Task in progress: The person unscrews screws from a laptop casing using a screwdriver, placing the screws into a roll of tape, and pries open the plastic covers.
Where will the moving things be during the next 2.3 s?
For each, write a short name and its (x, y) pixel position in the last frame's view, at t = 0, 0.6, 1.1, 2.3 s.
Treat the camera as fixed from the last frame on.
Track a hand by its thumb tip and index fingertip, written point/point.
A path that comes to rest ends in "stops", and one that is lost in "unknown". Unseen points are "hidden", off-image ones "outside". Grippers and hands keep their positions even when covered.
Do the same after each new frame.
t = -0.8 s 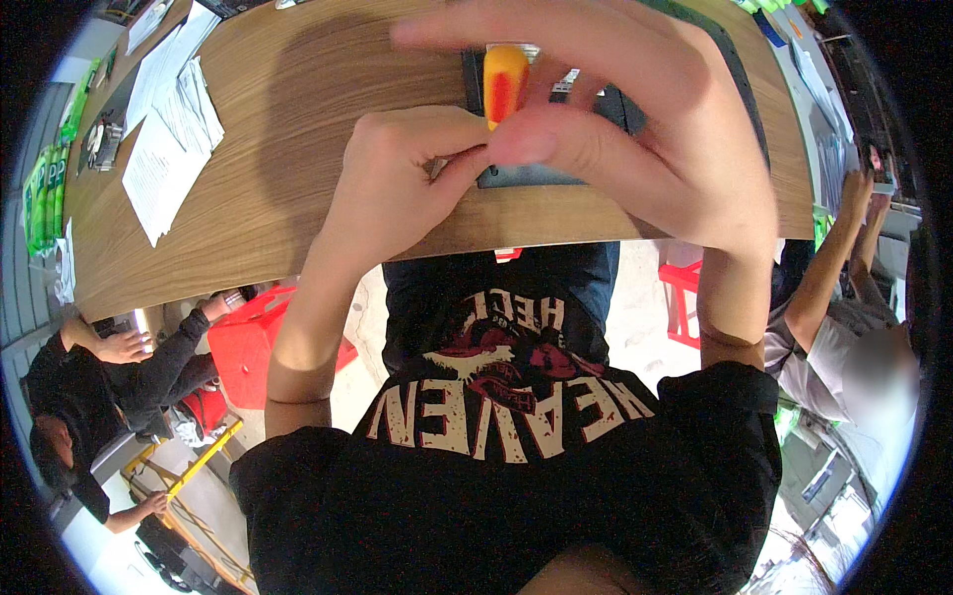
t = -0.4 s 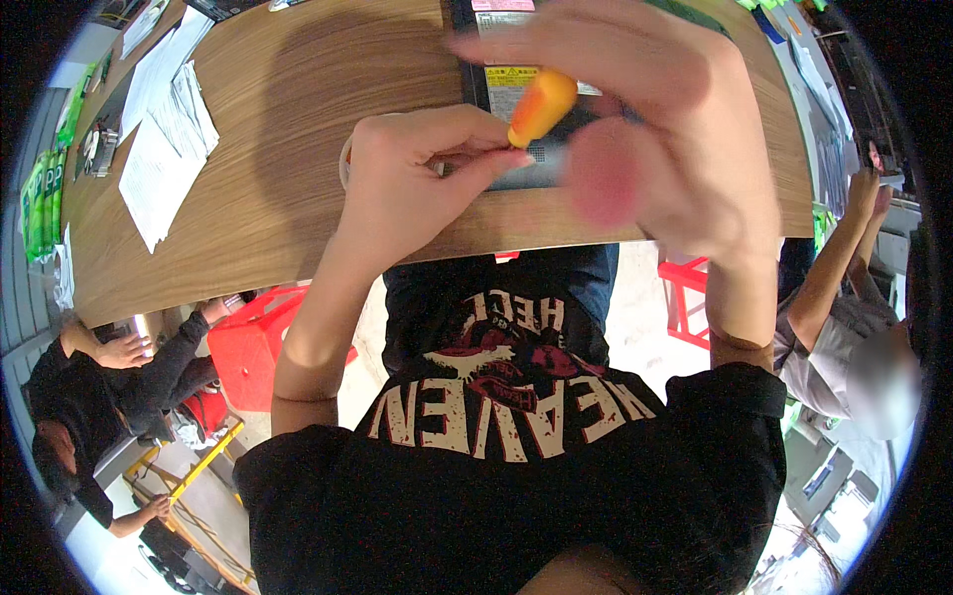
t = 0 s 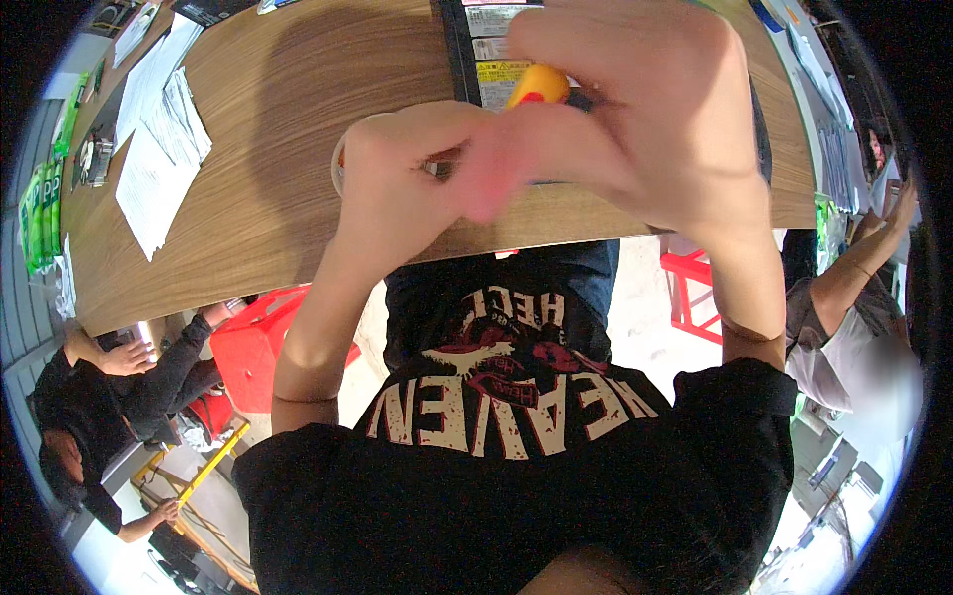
yellow and red screwdriver: (536, 91) (501, 127) (517, 111) (417, 96)
left hand: (514, 160)/(512, 127) (488, 156)/(495, 124) (492, 153)/(489, 137) (253, 212)/(256, 201)
right hand: (527, 147)/(545, 78) (494, 117)/(540, 73) (521, 127)/(502, 85) (402, 87)/(408, 76)

